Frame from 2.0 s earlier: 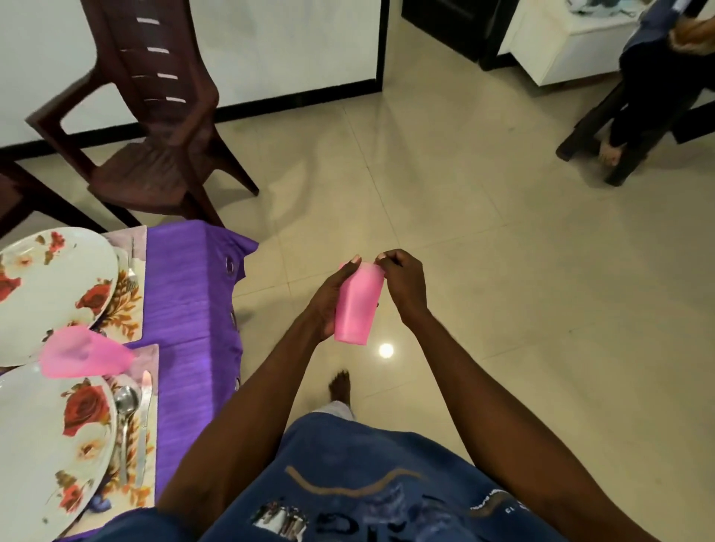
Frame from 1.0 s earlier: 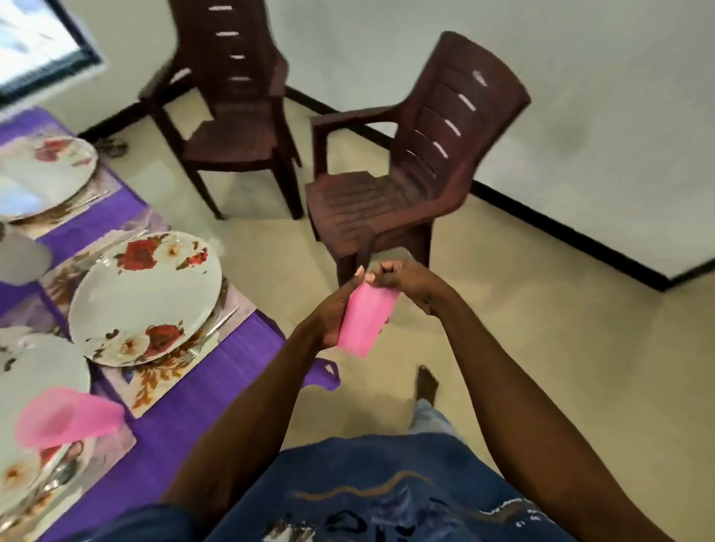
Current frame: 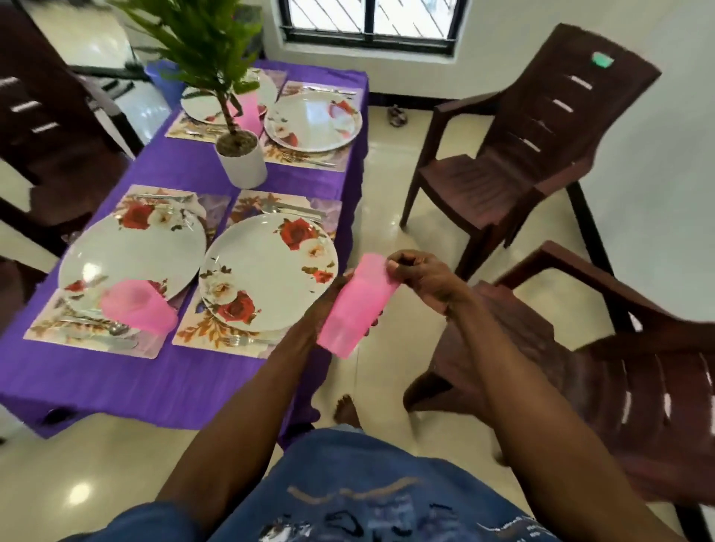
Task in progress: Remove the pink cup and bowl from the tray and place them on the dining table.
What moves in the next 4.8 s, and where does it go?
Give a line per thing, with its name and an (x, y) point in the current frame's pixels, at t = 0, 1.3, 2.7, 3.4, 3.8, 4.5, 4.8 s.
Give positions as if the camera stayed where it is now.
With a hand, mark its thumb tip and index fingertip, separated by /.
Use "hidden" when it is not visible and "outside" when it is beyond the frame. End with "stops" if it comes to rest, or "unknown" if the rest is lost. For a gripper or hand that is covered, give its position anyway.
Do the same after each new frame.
translucent pink cup: (373, 279) (227, 166) (229, 190) stops
translucent pink cup: (350, 320) (270, 212) (279, 206) (342, 124) (361, 84) (310, 44) (292, 38)
left hand: (336, 264)/(358, 277) (256, 201)/(282, 210) (249, 188)/(258, 198) (321, 115)/(328, 113) (351, 65)/(343, 77) (300, 79)/(306, 81) (294, 79)/(301, 82)
right hand: (386, 272)/(383, 272) (241, 162)/(222, 131) (250, 182)/(243, 156) (321, 97)/(326, 111) (356, 83)/(342, 85) (309, 50)/(307, 38) (295, 48)/(288, 28)

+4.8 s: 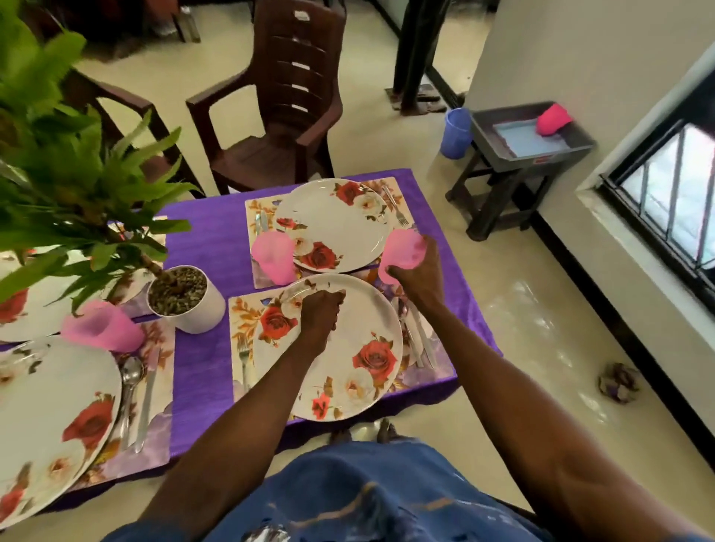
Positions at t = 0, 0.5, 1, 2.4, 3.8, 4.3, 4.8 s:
left hand: (342, 293)/(341, 305) (345, 289)/(343, 301) (351, 283)/(352, 292) (588, 301)/(582, 309) (554, 115)/(549, 119) (547, 108)/(542, 112) (534, 115)/(533, 118)
right hand: (384, 268)/(421, 238) (373, 276)/(404, 246) (375, 278)/(414, 243) (638, 305)/(630, 316) (590, 123)/(588, 125) (568, 113)/(566, 121) (552, 123)/(550, 129)

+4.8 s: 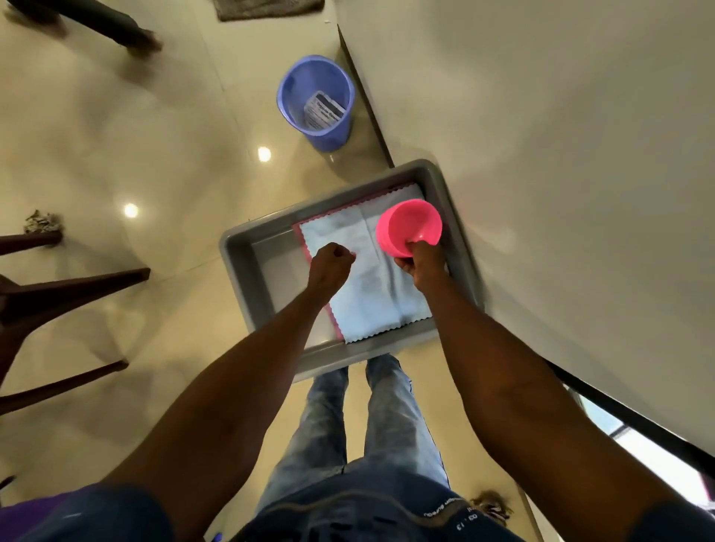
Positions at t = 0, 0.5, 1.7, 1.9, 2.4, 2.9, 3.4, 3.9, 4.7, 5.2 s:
bright pink bowl: (410, 227) (257, 313) outside outside outside outside outside outside outside outside
left hand: (351, 255)/(349, 261) (209, 317)/(247, 316) outside outside outside outside outside outside outside outside
right hand: (405, 249)/(414, 241) (265, 328)/(285, 297) outside outside outside outside outside outside outside outside

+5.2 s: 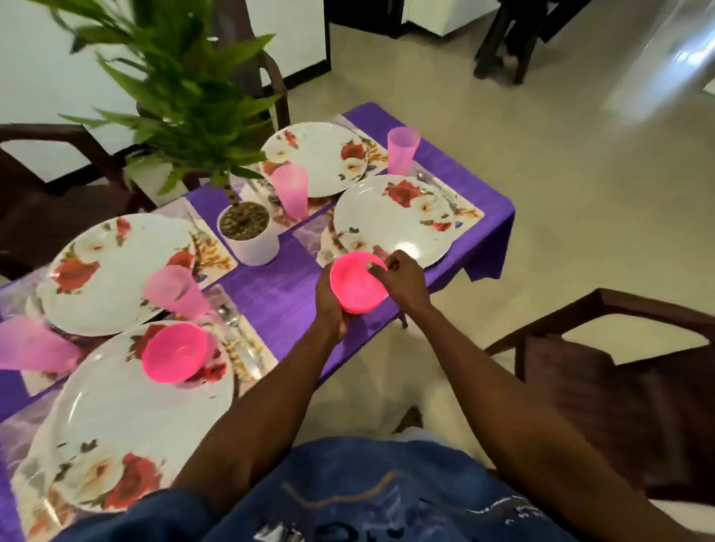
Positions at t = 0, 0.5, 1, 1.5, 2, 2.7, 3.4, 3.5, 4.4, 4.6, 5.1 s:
bright pink bowl: (359, 280) (417, 225) (423, 181) (410, 189) stops
bright pink bowl: hidden hidden (384, 199) (391, 195) (403, 197) (481, 181) (517, 140) (522, 133) (530, 55) (494, 45) (395, 12)
bright pink bowl: hidden hidden hidden hidden hidden hidden hidden hidden (513, 82) (479, 70) (383, 45)
left hand: (336, 263)/(351, 268) (401, 206)/(402, 217) (358, 193)/(357, 198) (364, 196)/(368, 194) (375, 193)/(378, 195) (460, 171)/(463, 176) (501, 131)/(504, 139) (502, 124)/(506, 135) (508, 62)/(506, 75) (476, 52)/(474, 64) (372, 33)/(374, 42)
right hand: (371, 266)/(386, 273) (434, 210)/(433, 218) (445, 180)/(441, 180) (428, 194)/(423, 189) (422, 183)/(426, 186) (486, 165)/(491, 174) (524, 146)/(533, 149) (529, 139)/(537, 142) (539, 52)/(535, 57) (501, 41)/(497, 47) (397, 4)/(393, 23)

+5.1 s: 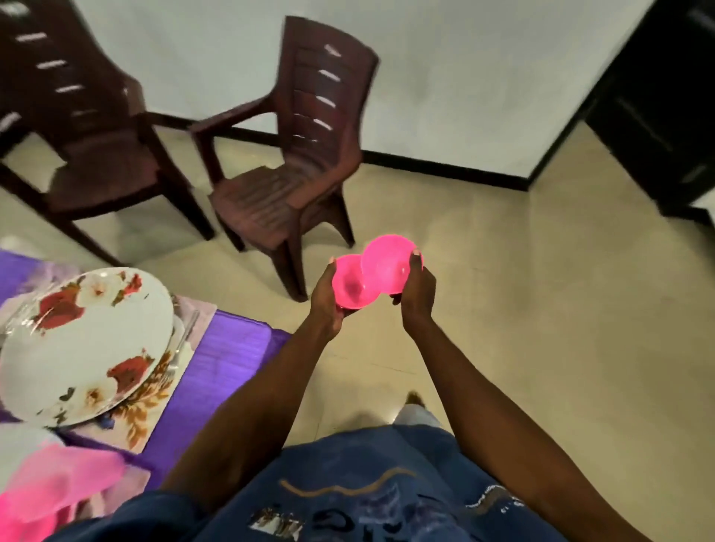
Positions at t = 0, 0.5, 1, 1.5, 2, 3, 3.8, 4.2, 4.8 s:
bright pink bowl: (390, 264) (303, 173) (204, 197) (54, 279) (11, 329) (20, 338) stops
bright pink bowl: (352, 282) (276, 216) (184, 254) (77, 348) (78, 384) (76, 379) outside outside outside
left hand: (336, 260)/(351, 266) (254, 210)/(262, 224) (163, 261)/(179, 273) (52, 362)/(76, 373) (57, 387)/(90, 395) (59, 373)/(83, 384) outside outside outside
right hand: (417, 253)/(404, 266) (314, 148)/(310, 164) (207, 175)/(214, 188) (53, 257)/(53, 267) (11, 302)/(9, 310) outside/(2, 318) outside outside outside

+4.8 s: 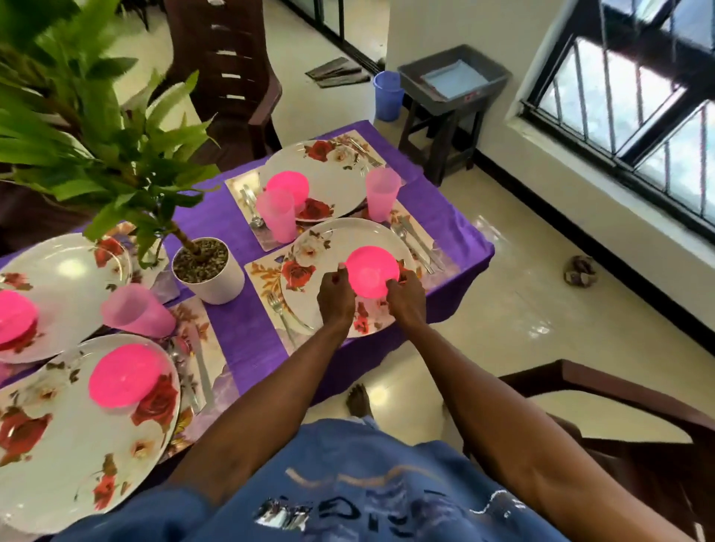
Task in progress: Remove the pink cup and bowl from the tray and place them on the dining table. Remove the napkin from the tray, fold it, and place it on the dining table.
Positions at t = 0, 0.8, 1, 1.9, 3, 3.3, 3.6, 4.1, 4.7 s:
bright pink bowl: (372, 272) (368, 240) (368, 240) (361, 246) (361, 246) (361, 246) hidden hidden hidden
left hand: (341, 263)/(346, 274) (339, 254)/(343, 263) (340, 252)/(345, 260) (399, 204)/(400, 208) (552, 181)/(546, 188) (537, 164)/(531, 171) (499, 120)/(495, 126) (454, 82)/(449, 89) (450, 30)/(446, 37)
right hand: (389, 281)/(391, 270) (389, 242)/(392, 241) (388, 239)/(392, 240) (430, 213)/(428, 221) (590, 179)/(584, 186) (573, 161)/(569, 168) (539, 119)/(535, 125) (483, 77)/(482, 81) (472, 38)/(471, 43)

